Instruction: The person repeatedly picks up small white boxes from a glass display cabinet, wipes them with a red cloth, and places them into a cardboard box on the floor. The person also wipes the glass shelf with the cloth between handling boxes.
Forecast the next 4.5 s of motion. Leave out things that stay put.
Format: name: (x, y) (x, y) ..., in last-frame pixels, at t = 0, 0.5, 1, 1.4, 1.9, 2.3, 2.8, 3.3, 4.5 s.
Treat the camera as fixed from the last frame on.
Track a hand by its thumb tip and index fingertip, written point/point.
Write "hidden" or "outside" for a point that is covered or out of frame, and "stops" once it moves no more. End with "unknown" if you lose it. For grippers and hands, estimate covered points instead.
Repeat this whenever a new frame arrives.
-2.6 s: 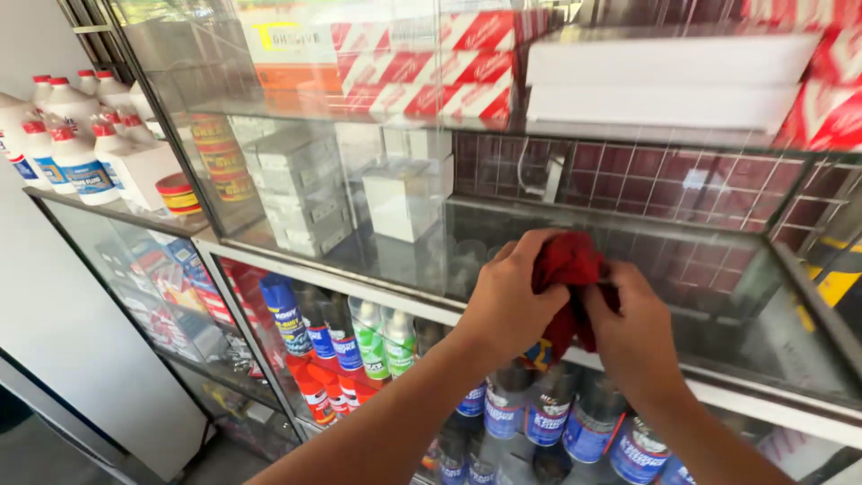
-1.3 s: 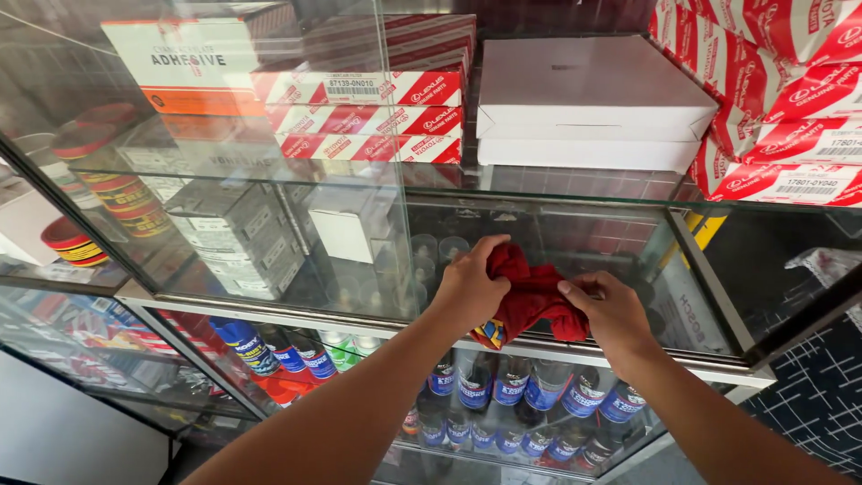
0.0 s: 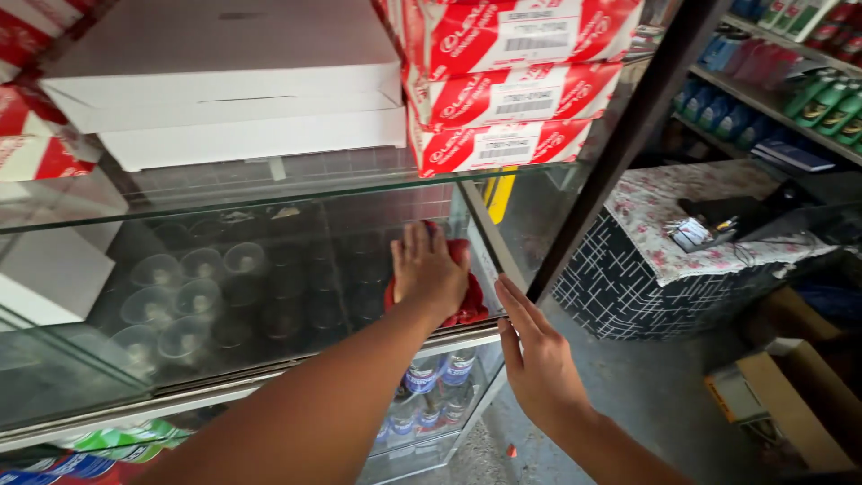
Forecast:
red cloth: (455, 286) (373, 298) (331, 246) (457, 247) (488, 291) (414, 332) (236, 345) (193, 257) (493, 239)
left hand: (467, 252)/(436, 224) (348, 274)/(350, 266) (328, 204)/(293, 202) (469, 203)/(458, 192) (500, 263)/(489, 247) (436, 306)/(429, 291) (232, 286)/(219, 286) (256, 251)/(184, 208) (468, 209)/(485, 185)
right hand: (501, 325)/(499, 284) (496, 328)/(504, 282) (492, 334)/(492, 304) (507, 337)/(496, 313) (504, 340)/(511, 325) (474, 298)/(497, 291) (408, 304)/(422, 284) (410, 302)/(418, 277) (518, 269)/(530, 248)

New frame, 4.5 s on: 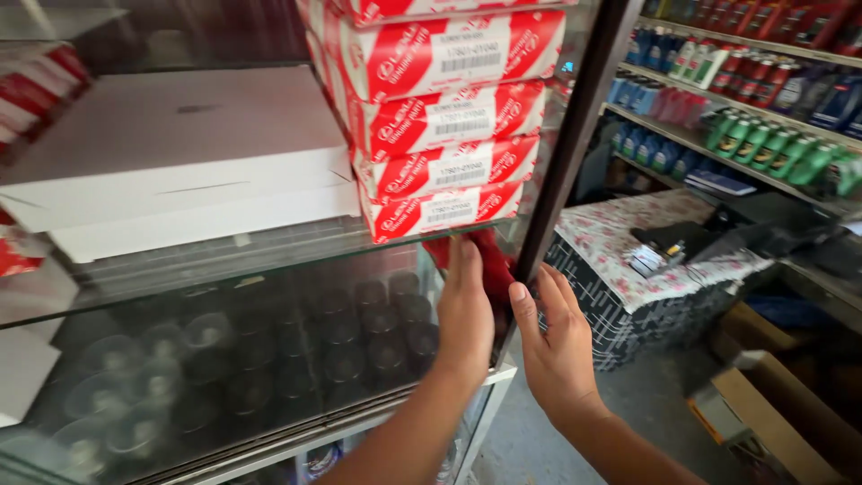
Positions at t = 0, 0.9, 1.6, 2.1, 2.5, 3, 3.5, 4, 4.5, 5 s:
red cloth: (485, 267) hidden (289, 252) (113, 348) (374, 309) (422, 325) (376, 271) (267, 287) (64, 402) (129, 463)
left hand: (462, 245)/(464, 221) (413, 167)/(424, 158) (282, 272)/(286, 253) (165, 324)/(111, 327) (416, 325)/(401, 318) (457, 376)/(457, 333) (389, 279)/(381, 248) (279, 306)/(284, 271) (133, 387)/(73, 369) (246, 435)/(181, 406)
right hand: (517, 287)/(519, 268) (476, 353)/(537, 271) (403, 411)/(431, 321) (388, 429)/(412, 335) (402, 389)/(417, 323) (419, 390)/(430, 326) (406, 393)/(419, 325) (402, 396)/(417, 330) (384, 399)/(398, 332) (383, 404)/(396, 339)

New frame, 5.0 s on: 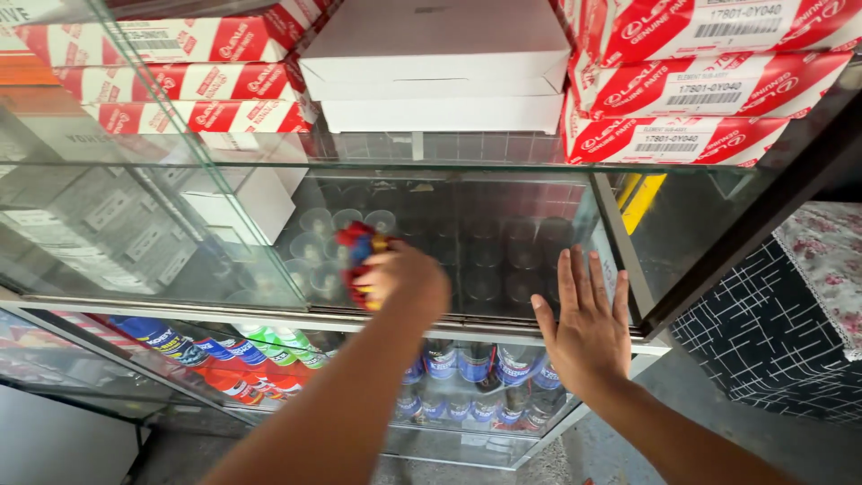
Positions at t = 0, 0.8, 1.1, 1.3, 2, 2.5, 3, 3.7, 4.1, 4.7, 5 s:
red cloth: (361, 261) (454, 233) (447, 197) (444, 196) (359, 259) (372, 277) (409, 222) (391, 220) (379, 219) (380, 286) (443, 309)
left hand: (427, 279)/(394, 241) (297, 295)/(293, 298) (263, 288)/(235, 246) (260, 279)/(213, 221) (262, 275)/(209, 227) (258, 277)/(210, 228) (265, 274)/(230, 225) (263, 271)/(226, 204) (263, 276)/(237, 214) (291, 288)/(249, 232) (305, 304)/(277, 266)
right hand: (537, 302)/(569, 254) (447, 238)/(461, 207) (434, 199)/(446, 173) (427, 183)/(441, 173) (348, 255)/(335, 239) (371, 285)/(353, 281) (401, 206)/(391, 199) (387, 174)/(383, 160) (364, 226)/(357, 210) (384, 286)/(375, 278) (450, 320)/(443, 303)

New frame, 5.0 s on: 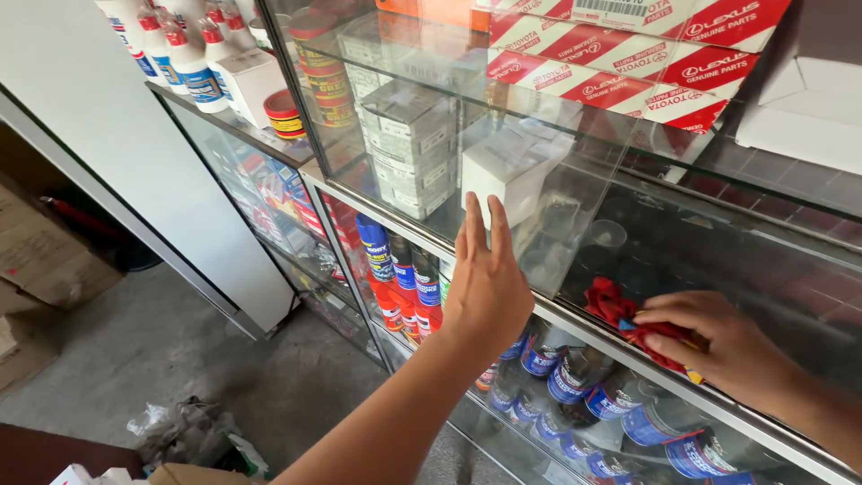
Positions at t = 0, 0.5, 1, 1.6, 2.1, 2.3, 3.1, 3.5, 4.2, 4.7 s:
red cloth: (638, 326) (574, 323) (745, 377) outside (835, 301) (821, 285) (716, 226) (637, 215) (559, 223) (554, 239)
left hand: (509, 278)/(493, 233) (508, 273)/(486, 206) (628, 278)/(635, 180) (661, 341)/(646, 337) (660, 337)/(639, 326) (646, 316)/(638, 291) (606, 282)/(607, 255) (597, 284)/(600, 249) (584, 285)/(594, 258) (599, 290)/(615, 259)
right hand: (647, 340)/(639, 319) (571, 334)/(576, 299) (758, 409)/(768, 372) outside (812, 345)/(827, 331) (797, 319)/(812, 305) (703, 223)/(705, 204) (636, 211)/(643, 186) (565, 227)/(551, 214) (577, 265)/(564, 243)

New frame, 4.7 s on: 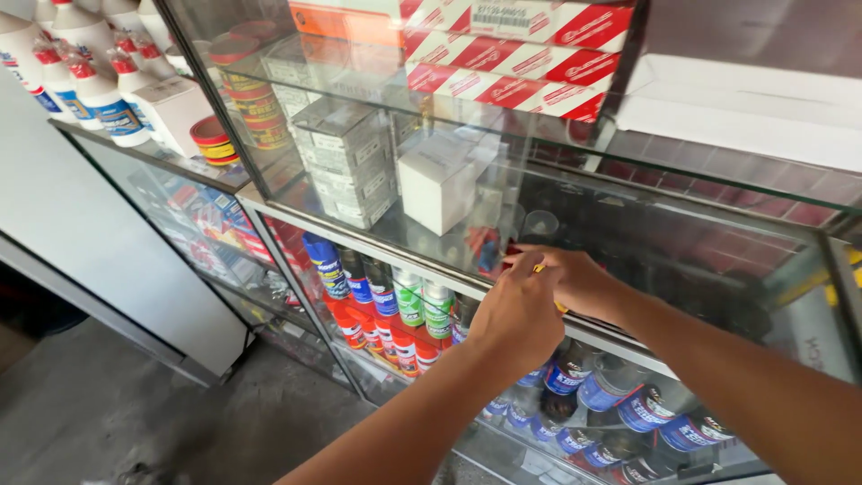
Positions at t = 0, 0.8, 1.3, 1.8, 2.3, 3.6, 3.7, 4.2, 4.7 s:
red cloth: (501, 256) (695, 285) (747, 247) (726, 247) (580, 202) (540, 267) (557, 273) (490, 308) (390, 384)
left hand: (547, 310)/(561, 275) (587, 318)/(601, 285) (585, 313)/(597, 280) (581, 301)/(582, 267) (578, 311)/(568, 277) (534, 312)/(544, 297) (535, 303)/(538, 295) (469, 269)/(465, 271) (343, 377)/(346, 366)
right hand: (527, 282)/(512, 259) (708, 317)/(712, 301) (743, 291)/(752, 290) (731, 260)/(736, 249) (587, 206)/(590, 192) (549, 254)/(545, 259) (562, 248)/(559, 262) (501, 277)/(492, 277) (393, 346)/(379, 341)

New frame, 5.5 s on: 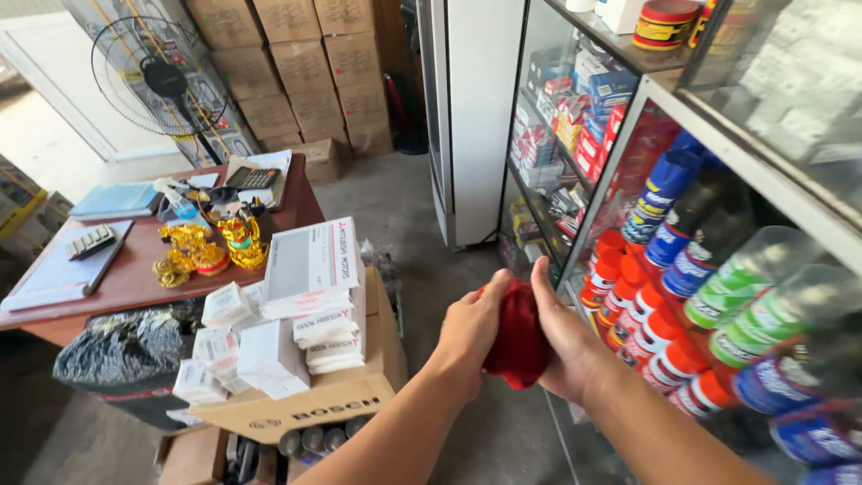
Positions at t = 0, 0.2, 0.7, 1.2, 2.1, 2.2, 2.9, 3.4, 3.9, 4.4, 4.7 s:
red cloth: (517, 334) (420, 312) (308, 247) (301, 262) (283, 265) (260, 263) (258, 291) (258, 241) (304, 200) (376, 203) (435, 207)
flat Mitsubishi Motors box: (311, 265) (311, 265) (345, 246) (363, 257) (352, 257) (347, 252) (322, 243) (320, 266) (320, 266) (320, 266) hidden
small white box with barcode label: (229, 306) (229, 306) (229, 306) (229, 306) (229, 306) (231, 300) (240, 269) (247, 216) (265, 187) (373, 207) (455, 198)
left hand: (501, 274)/(510, 293) (394, 267)/(406, 282) (284, 212)/(311, 227) (287, 236)/(297, 247) (266, 240)/(273, 242) (242, 236)/(248, 242) (272, 298)/(259, 272) (262, 245)/(265, 217) (311, 159)/(310, 165) (401, 157)/(421, 183) (460, 144)/(484, 166)
right hand: (538, 268)/(495, 297) (427, 268)/(415, 286) (394, 251)/(393, 253) (385, 243)/(398, 261) (360, 254)/(378, 231) (346, 252)/(361, 226) (317, 269)/(329, 240) (291, 215)/(298, 229) (337, 201)/(334, 202) (418, 196)/(407, 208) (486, 189)/(469, 184)

